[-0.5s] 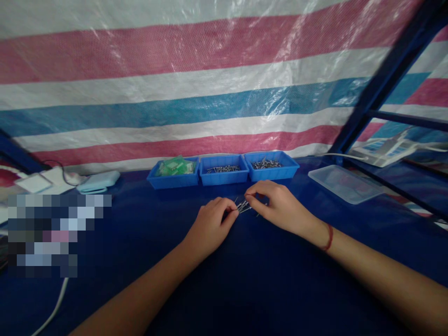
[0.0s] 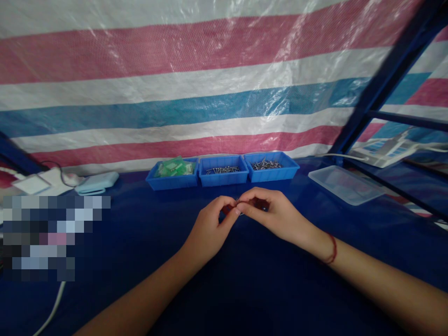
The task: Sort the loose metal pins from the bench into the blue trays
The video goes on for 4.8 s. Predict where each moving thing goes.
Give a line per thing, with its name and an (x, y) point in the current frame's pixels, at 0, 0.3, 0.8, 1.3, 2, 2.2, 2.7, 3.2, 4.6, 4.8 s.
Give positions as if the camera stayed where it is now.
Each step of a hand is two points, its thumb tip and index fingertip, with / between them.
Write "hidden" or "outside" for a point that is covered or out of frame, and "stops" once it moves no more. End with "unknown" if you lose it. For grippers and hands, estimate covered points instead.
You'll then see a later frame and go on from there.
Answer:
thin metal pin: hidden hidden hidden hidden hidden (240, 214) (241, 201) (241, 200) hidden hidden
left hand: (238, 209)/(240, 210) (240, 210)/(241, 209) (236, 209)/(237, 208) (236, 207)/(233, 206) (236, 221)/(234, 222) (234, 214)/(234, 220) (236, 205)/(238, 210) (240, 208)/(241, 210) (240, 215)/(245, 208) (242, 221)/(255, 215)
right hand: (239, 206)/(237, 208) (239, 204)/(239, 208) (242, 204)/(241, 205) (237, 208)/(234, 213) (286, 164)/(284, 162) (270, 175)/(266, 174) (245, 201)/(243, 202) (244, 201)/(244, 203) (268, 167)/(267, 163) (264, 174)/(260, 168)

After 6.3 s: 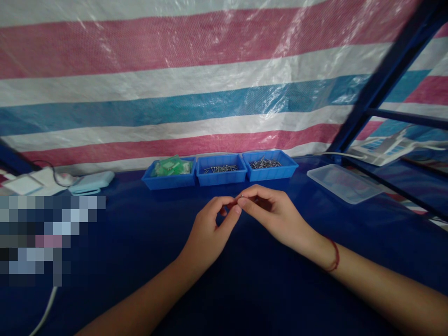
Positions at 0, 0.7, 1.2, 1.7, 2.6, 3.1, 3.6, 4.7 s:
thin metal pin: hidden hidden hidden hidden (225, 204) (237, 203) (235, 202) hidden
left hand: (237, 208)/(240, 206) (232, 204)/(234, 201) (238, 212)/(244, 208) (235, 215)/(237, 212) (220, 209)/(224, 210) (235, 209)/(239, 206) (236, 207)/(238, 206) (232, 212)/(234, 212)
right hand: (240, 202)/(236, 205) (239, 205)/(235, 207) (268, 162)/(267, 161) (251, 190)/(247, 179) (243, 204)/(237, 196) (240, 200)/(239, 205) (241, 201)/(241, 204) (265, 175)/(261, 171)

